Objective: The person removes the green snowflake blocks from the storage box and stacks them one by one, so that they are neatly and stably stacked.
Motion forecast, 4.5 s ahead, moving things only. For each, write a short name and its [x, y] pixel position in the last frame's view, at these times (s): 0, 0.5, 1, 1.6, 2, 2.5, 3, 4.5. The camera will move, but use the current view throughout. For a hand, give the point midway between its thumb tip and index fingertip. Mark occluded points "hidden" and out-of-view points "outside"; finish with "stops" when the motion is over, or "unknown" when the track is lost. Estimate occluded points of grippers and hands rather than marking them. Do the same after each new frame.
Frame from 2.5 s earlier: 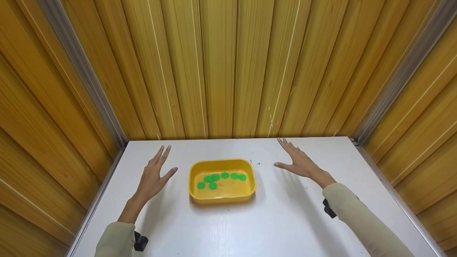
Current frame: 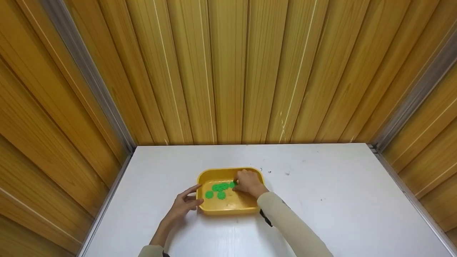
green snowflake block: [233, 185] [232, 188] [245, 183] [270, 180] [287, 183] [292, 193] [291, 195] hidden
right hand: [237, 189] [236, 192] [249, 186] [274, 183] [291, 187] [296, 196] [296, 199] [251, 178]

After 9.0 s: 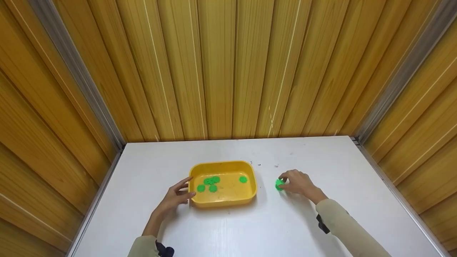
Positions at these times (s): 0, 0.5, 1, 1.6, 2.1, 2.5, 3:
right hand: [283, 186] [285, 189] [284, 189] [283, 189] [284, 188] [284, 182] [271, 170]

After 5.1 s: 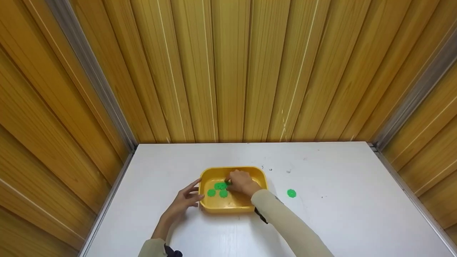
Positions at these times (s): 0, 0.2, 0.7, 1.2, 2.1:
green snowflake block: [228, 183] [228, 183] [234, 182] [238, 181] [248, 181]
right hand: [230, 188] [231, 188] [236, 185] [240, 185] [251, 185]

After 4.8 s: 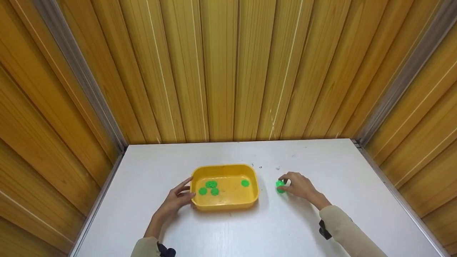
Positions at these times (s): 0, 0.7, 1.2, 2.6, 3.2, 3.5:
right hand: [283, 188] [284, 191] [284, 191] [284, 191] [286, 183] [279, 176]

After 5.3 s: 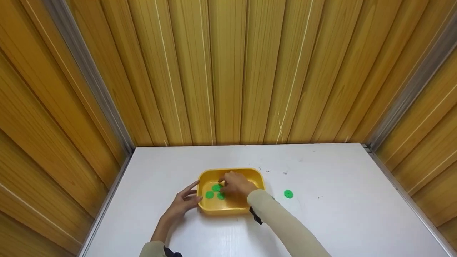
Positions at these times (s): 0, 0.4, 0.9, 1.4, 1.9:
green snowflake block: [218, 188] [219, 187] [219, 187] [223, 185] [232, 182]
right hand: [223, 189] [223, 191] [222, 190] [226, 189] [235, 186]

